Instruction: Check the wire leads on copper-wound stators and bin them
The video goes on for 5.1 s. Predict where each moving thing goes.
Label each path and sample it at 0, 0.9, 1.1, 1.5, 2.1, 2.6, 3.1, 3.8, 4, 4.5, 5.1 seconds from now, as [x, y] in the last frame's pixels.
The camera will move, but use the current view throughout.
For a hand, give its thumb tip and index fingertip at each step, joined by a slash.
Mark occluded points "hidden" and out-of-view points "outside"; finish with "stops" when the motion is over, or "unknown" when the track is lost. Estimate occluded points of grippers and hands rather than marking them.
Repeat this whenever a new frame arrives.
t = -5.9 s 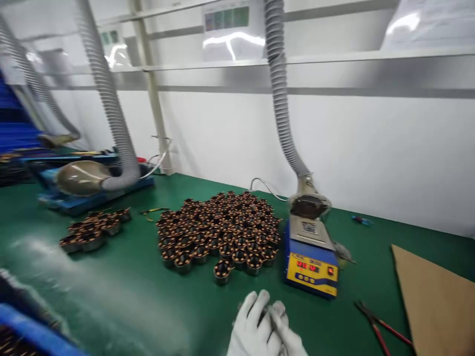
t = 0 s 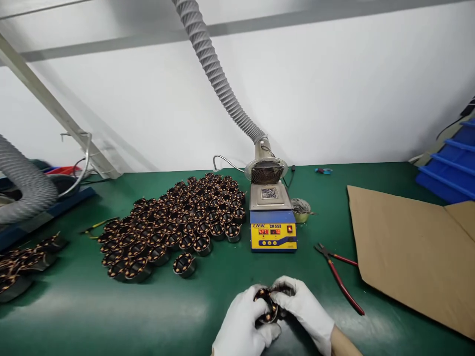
copper-wound stator: [266, 306] [266, 281] [265, 288] [263, 285] [264, 286] [271, 285] [270, 284] [269, 289] [265, 290] stops
left hand: [275, 333]/[276, 321] [270, 292]/[272, 267] [255, 260]/[262, 267] [274, 291]/[275, 272] [255, 258]/[257, 257] [268, 280]/[269, 267] [263, 262]/[262, 260] [250, 256]/[252, 248] [265, 263]/[268, 261] [256, 264]/[257, 266] [262, 271]/[257, 270]
right hand: [268, 295]/[271, 296] [273, 279]/[265, 272] [271, 285]/[260, 275] [273, 280]/[261, 273] [270, 285]/[260, 273] [278, 271]/[262, 275] [277, 274]/[264, 277] [257, 298]/[265, 272] [253, 300]/[263, 287] [258, 299]/[258, 281] [257, 298]/[259, 282]

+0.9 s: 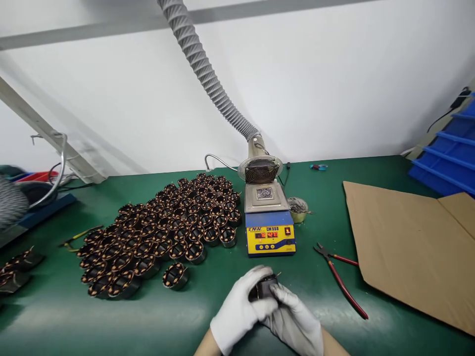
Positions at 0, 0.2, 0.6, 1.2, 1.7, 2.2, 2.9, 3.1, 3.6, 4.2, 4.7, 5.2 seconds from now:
copper-wound stator: [264, 290] [264, 299] [262, 295] [262, 297] [270, 294] [269, 294] [269, 298] [264, 300] stops
left hand: [269, 302]/[271, 274] [252, 268]/[260, 275] [273, 301]/[274, 279] [252, 266]/[254, 263] [266, 289]/[267, 274] [261, 270]/[259, 267] [246, 265]/[249, 254] [263, 270]/[266, 267] [253, 272]/[254, 273] [261, 280]/[255, 278] [254, 280]/[261, 278] [259, 282]/[259, 270]
right hand: [272, 288]/[263, 280] [270, 296]/[258, 284] [272, 289]/[260, 282] [269, 296]/[258, 282] [278, 279]/[260, 284] [276, 282]/[263, 286] [255, 308]/[264, 279] [251, 310]/[261, 296] [257, 309]/[257, 289] stops

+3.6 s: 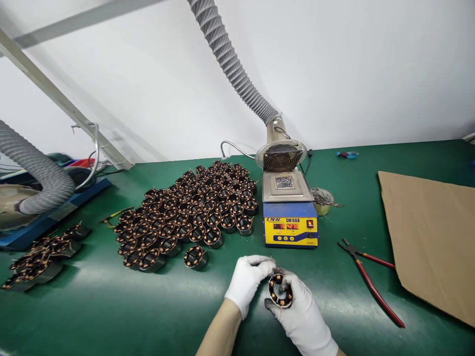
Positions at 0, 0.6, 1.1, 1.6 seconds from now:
left hand: [271, 262]/[272, 263] [279, 270]/[272, 268] [272, 269]/[279, 268] [277, 272]/[277, 260]

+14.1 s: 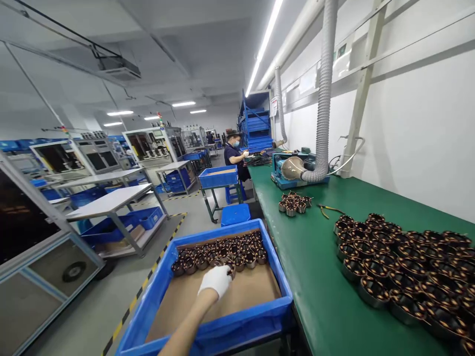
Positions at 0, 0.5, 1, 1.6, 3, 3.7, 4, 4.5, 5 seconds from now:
copper-wound stator: [373, 293] [373, 293] outside hidden hidden hidden hidden hidden hidden
left hand: [231, 278]/[233, 278] [246, 266]/[244, 253] outside unknown

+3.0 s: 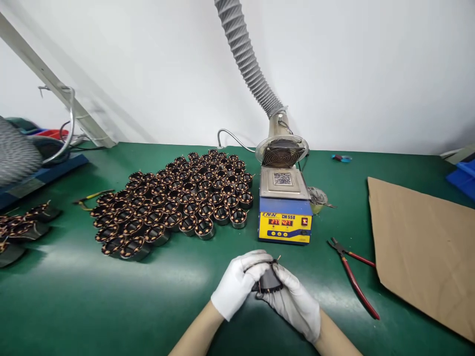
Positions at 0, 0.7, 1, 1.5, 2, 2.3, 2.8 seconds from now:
copper-wound stator: [268, 278] [263, 281] [265, 276] [273, 268] [268, 276] [262, 273] [260, 279]
left hand: [267, 268]/[274, 261] [260, 254]/[264, 259] [264, 257]/[266, 250] [276, 290]/[272, 248] [246, 241]/[249, 237] [254, 250]/[252, 247] [259, 247]/[261, 245]
right hand: [274, 267]/[264, 263] [271, 269]/[258, 269] [272, 267]/[262, 266] [285, 255]/[261, 258] [274, 266]/[260, 273] [261, 278]/[259, 258] [254, 283]/[259, 274]

